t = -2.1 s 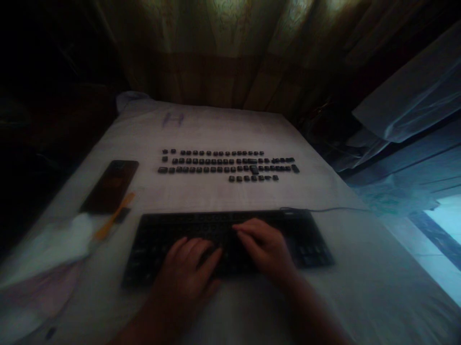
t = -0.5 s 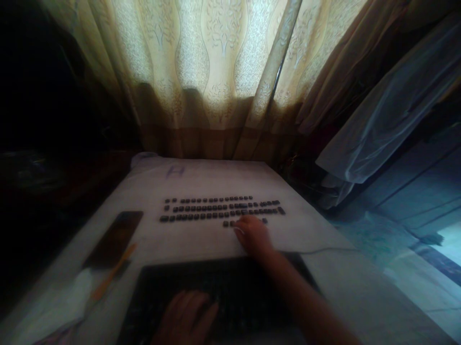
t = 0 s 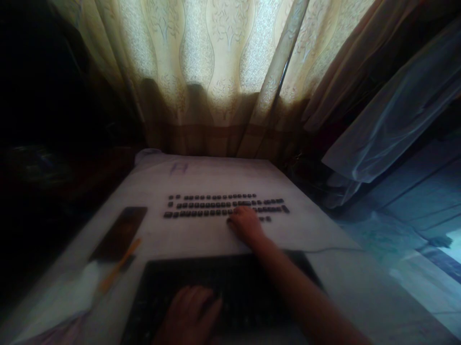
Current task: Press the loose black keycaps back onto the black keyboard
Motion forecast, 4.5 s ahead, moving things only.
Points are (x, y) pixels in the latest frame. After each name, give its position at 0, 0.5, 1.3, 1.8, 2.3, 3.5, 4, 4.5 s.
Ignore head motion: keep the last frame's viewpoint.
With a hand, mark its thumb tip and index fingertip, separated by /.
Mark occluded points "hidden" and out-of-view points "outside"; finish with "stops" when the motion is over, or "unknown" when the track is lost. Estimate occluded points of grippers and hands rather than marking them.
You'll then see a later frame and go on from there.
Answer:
black keycap: (228, 221) (229, 228) (229, 292) (229, 289) (230, 291) hidden hidden hidden
left hand: (209, 322)/(218, 302) (210, 324)/(222, 303) (222, 326)/(233, 302) stops
right hand: (231, 222)/(231, 222) (232, 232)/(230, 230) (237, 296)/(229, 292) (237, 295)/(228, 291) (239, 296)/(230, 293) (244, 298)/(227, 290) (241, 298)/(226, 292) (257, 272)/(245, 267)

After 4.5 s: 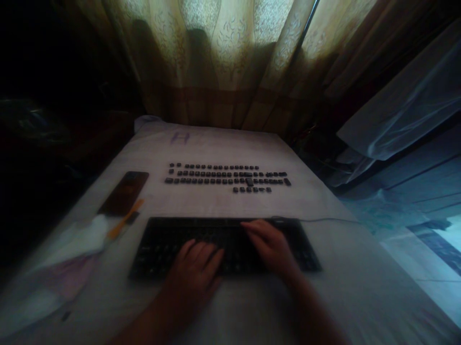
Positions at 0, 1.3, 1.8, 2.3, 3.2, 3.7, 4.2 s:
black keyboard: (225, 246) (211, 251) (203, 247) stops
black keycap: (236, 190) (236, 190) (236, 190) (234, 190) (217, 247) stops
left hand: (216, 270)/(224, 254) (194, 268)/(206, 251) (215, 271)/(218, 258) (208, 267)/(213, 270) (207, 267)/(213, 264) (206, 264)/(215, 253) (208, 266)/(215, 253)
right hand: (250, 231)/(238, 227) (285, 214)/(277, 210) (245, 193)/(239, 191) (236, 192)/(235, 191) (224, 250)/(217, 246) (221, 251)/(214, 248) (222, 250)/(212, 248)

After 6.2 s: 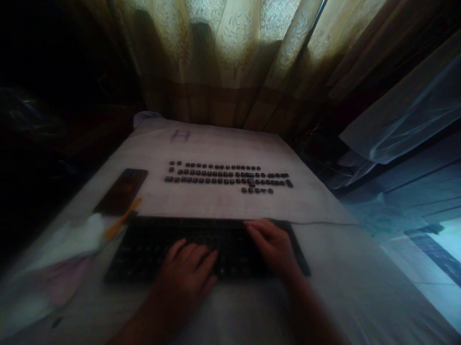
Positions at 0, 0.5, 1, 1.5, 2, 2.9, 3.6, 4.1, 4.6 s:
black keycap: (244, 191) (244, 191) (244, 191) (244, 190) (242, 195) (224, 249) (225, 246) stops
left hand: (211, 266)/(218, 254) (210, 268)/(218, 255) (205, 268)/(214, 254) (208, 267)/(217, 255) (207, 267)/(217, 255) (213, 273)/(222, 260) (217, 272)/(226, 256) stops
right hand: (250, 228)/(243, 227) (255, 223)/(247, 223) (255, 193)/(247, 189) (245, 192)/(243, 191) (244, 196)/(242, 199) (230, 250)/(225, 246) (231, 245)/(224, 245) (231, 251)/(222, 245) (230, 249)/(225, 245)

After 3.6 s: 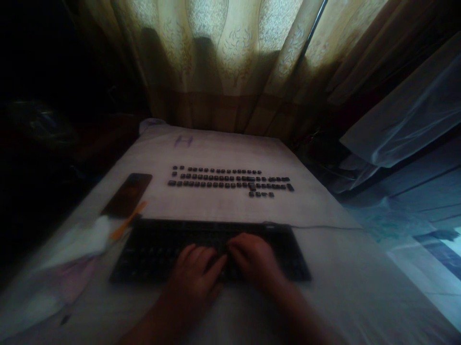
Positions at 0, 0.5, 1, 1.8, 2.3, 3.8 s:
right hand: (232, 247)/(225, 248) (232, 253)/(222, 247) (231, 252)/(225, 248) (229, 252)/(229, 250) (232, 248)/(232, 254) (230, 253)/(226, 251)

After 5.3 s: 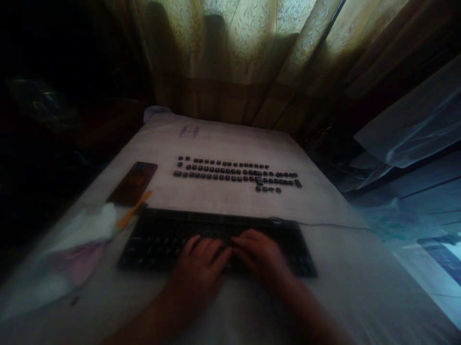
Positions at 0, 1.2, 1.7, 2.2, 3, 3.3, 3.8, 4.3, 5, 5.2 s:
black keycap: (259, 189) (259, 189) (259, 189) (259, 189) (259, 189) (259, 189) (259, 189) (258, 191) (260, 198) (249, 225)
left hand: (223, 266)/(232, 251) (223, 266)/(231, 251) (224, 266)/(232, 252) (224, 266)/(231, 251) (220, 266)/(232, 250) (214, 264)/(227, 249) (213, 259)/(221, 245) (211, 260)/(223, 247) stops
right hand: (236, 246)/(228, 241) (246, 251)/(232, 244) (245, 253)/(232, 247) (245, 250)/(232, 245) (255, 241)/(243, 236) (268, 224)/(256, 220) (267, 194)/(259, 187) (261, 195)/(257, 195) (261, 203)/(256, 199) (254, 228)/(248, 222)

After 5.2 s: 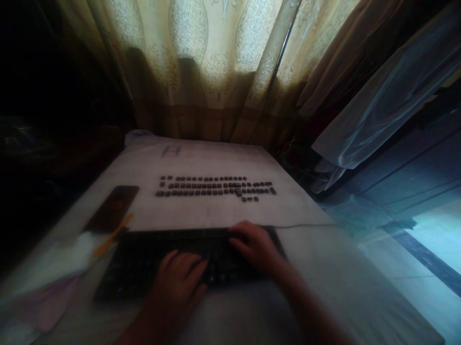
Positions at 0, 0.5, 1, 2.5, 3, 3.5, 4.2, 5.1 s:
black keycap: (230, 236) (222, 255) (221, 256) hidden hidden hidden hidden hidden
left hand: (198, 278)/(208, 263) (208, 282)/(216, 268) (220, 279)/(224, 261) (223, 280)/(222, 262) (217, 277)/(223, 262) (213, 277)/(223, 261) (202, 278)/(215, 260) (208, 279)/(218, 260)
right hand: (234, 238)/(229, 233) (226, 259)/(219, 254) (228, 259)/(220, 254) (233, 263)/(225, 265) (231, 264)/(224, 262) (286, 224)/(279, 220) (275, 229)/(266, 227) (274, 229)/(266, 226)

